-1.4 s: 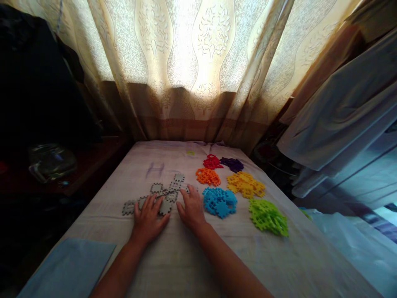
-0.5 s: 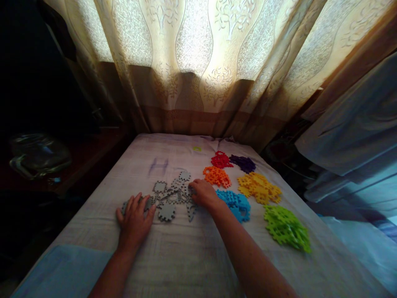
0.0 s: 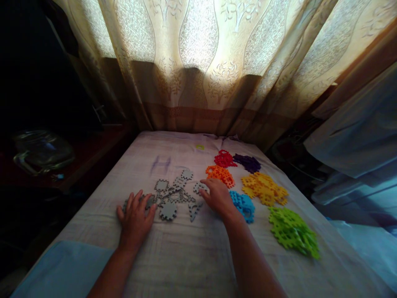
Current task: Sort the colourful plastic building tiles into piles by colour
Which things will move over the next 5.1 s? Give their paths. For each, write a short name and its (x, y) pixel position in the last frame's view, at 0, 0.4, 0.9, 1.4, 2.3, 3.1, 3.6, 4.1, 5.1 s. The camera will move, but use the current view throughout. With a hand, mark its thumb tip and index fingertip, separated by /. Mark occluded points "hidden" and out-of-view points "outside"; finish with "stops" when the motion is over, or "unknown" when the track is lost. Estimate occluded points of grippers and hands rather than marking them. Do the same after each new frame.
grey triangular tile: (194, 210) (194, 210) (199, 213) (199, 203) (202, 191) hidden hidden hidden hidden
grey solid square tile: (168, 211) (168, 211) (168, 211) (168, 211) (170, 210) (203, 192) (202, 194) (202, 194) hidden
grey perforated square tile: hidden hidden hidden hidden hidden (166, 211) (168, 211) (169, 215) (205, 198)
left hand: (150, 204)/(150, 196) (190, 218)/(191, 209) (197, 215)/(198, 209) (202, 205)/(204, 198) (167, 220)/(169, 200) (204, 201)/(199, 185) (168, 219)/(167, 203) (171, 223)/(167, 209) (188, 203)/(187, 195)
right hand: (202, 189)/(200, 182) (259, 172)/(254, 172) (262, 181)/(251, 182) stops

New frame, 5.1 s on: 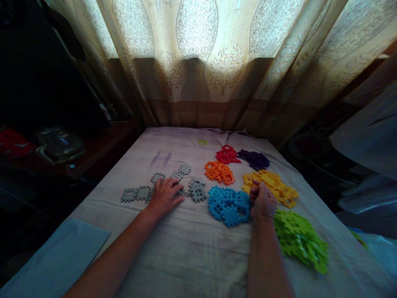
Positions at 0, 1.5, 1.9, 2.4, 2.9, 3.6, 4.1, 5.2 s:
grey square tile: (184, 170) (192, 166) (197, 180) (198, 181) hidden hidden hidden hidden
grey solid square tile: (158, 178) (158, 178) (158, 178) (158, 178) (158, 178) (158, 178) (155, 178) (179, 172)
left hand: (182, 198)/(182, 189) (192, 172)/(192, 164) (194, 175)/(196, 170) (174, 183)/(178, 175) (186, 185)/(183, 176) (158, 201)/(157, 189) (156, 191)/(158, 187) (173, 182)/(172, 182)

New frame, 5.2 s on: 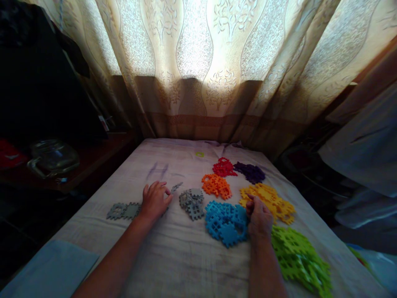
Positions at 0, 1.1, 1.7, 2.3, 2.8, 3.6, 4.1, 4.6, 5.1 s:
grey solid square tile: (176, 187) (178, 195) (178, 195) hidden hidden hidden hidden hidden hidden
grey open frame tile: (158, 209) (158, 209) (160, 210) (174, 203) (174, 206) hidden hidden hidden hidden
grey solid square tile: (132, 211) (132, 211) (132, 211) (132, 211) (140, 213) (168, 204) (173, 206) hidden hidden
grey square tile: hidden hidden hidden (121, 215) (121, 215) (121, 215) (132, 214) (170, 196) (175, 198)
left hand: (170, 196)/(169, 197) (172, 193)/(168, 182) (157, 219)/(164, 201) (178, 209)/(177, 194) (141, 223)/(146, 205) (169, 210)/(170, 195) (136, 219)/(142, 206) (170, 203)/(169, 188) (147, 208)/(148, 192)

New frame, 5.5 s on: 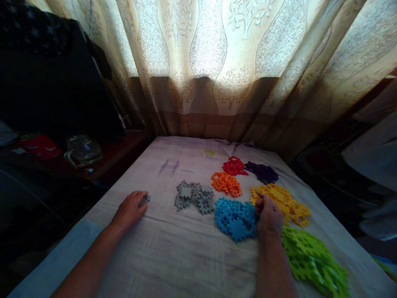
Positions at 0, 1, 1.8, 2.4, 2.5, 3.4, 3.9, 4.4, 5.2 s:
grey perforated square tile: (144, 200) (186, 191) (186, 191) (186, 191) (186, 191) (180, 192) stops
pile of blue tiles: (236, 219) (236, 219) (236, 219) (230, 217) (218, 213) (194, 207) stops
pile of green tiles: (313, 259) (313, 259) (283, 246) (264, 237) (243, 227) (221, 220) stops
pile of yellow tiles: (283, 203) (283, 203) (283, 203) (252, 191) (234, 187) (215, 188) stops
pile of orange tiles: (226, 184) (226, 184) (226, 184) (226, 184) (217, 179) (179, 171) stops
pile of red tiles: (234, 166) (234, 166) (234, 166) (234, 166) (234, 166) (215, 162) (202, 159) stops
pile of purple tiles: (262, 172) (262, 172) (262, 172) (262, 172) (262, 172) (253, 170) (247, 169) (217, 170) (202, 171)
left hand: (146, 204)/(149, 194) (164, 203)/(164, 196) (162, 202)/(163, 198) (169, 198)/(168, 190) (174, 196)/(173, 186) (172, 199)/(173, 189) (172, 196)/(173, 187) stops

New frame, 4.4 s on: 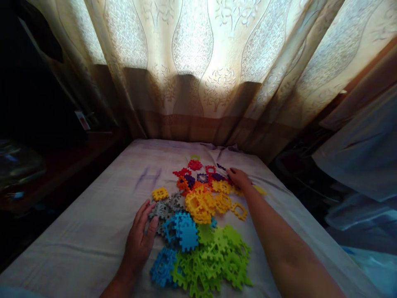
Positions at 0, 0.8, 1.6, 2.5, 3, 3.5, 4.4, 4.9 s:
pile of blue tiles: (181, 233) (181, 233) (181, 233) (181, 233) (181, 233) (181, 233) (165, 221) (160, 212)
pile of green tiles: (212, 259) (212, 259) (212, 259) (212, 259) (212, 259) (212, 259) (194, 249) (155, 224)
pile of yellow tiles: (207, 204) (207, 204) (207, 204) (204, 204) (207, 204) (208, 203) (203, 195) (187, 191)
pile of purple tiles: (205, 178) (189, 181) (189, 181) (191, 180) (164, 169) stops
yellow square tile: (259, 190) (259, 190) (259, 190) (259, 190) (240, 181) (230, 192) hidden hidden
left hand: (154, 217)/(155, 205) (151, 218)/(154, 206) (150, 220)/(152, 208) (154, 217)/(156, 206) (153, 218)/(155, 207) (157, 216)/(158, 205) (165, 245)/(159, 213) (150, 220)/(147, 202)
right hand: (223, 170)/(226, 169) (213, 167)/(210, 163) (225, 165)/(225, 164) (208, 177)/(206, 173) (235, 169)/(237, 169) (230, 187)/(226, 183) (176, 212)/(174, 191) (194, 176)/(196, 174)

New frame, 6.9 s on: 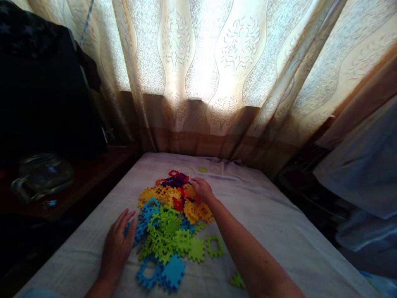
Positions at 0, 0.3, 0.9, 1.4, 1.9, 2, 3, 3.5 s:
pile of blue tiles: (148, 218) (148, 218) (148, 218) (148, 218) (146, 217) (146, 218) (134, 226) (132, 228)
pile of green tiles: (172, 236) (172, 236) (172, 236) (172, 236) (170, 236) (170, 236) (156, 242) (167, 238)
pile of yellow tiles: (174, 199) (174, 199) (174, 199) (174, 199) (176, 202) (174, 202) (160, 202) (160, 202)
left hand: (134, 221)/(135, 214) (134, 221)/(136, 214) (136, 222)/(136, 215) (137, 220)/(137, 214) (133, 221)/(133, 213) (131, 221)/(132, 213) (132, 221)/(132, 211) (124, 186)/(128, 184)
right hand: (194, 183)/(192, 180) (195, 185)/(193, 182) (216, 180)/(215, 179) (226, 209)/(225, 198) (204, 208)/(207, 200) (200, 202)/(202, 196) (155, 292)/(164, 236) (219, 224)/(217, 216)

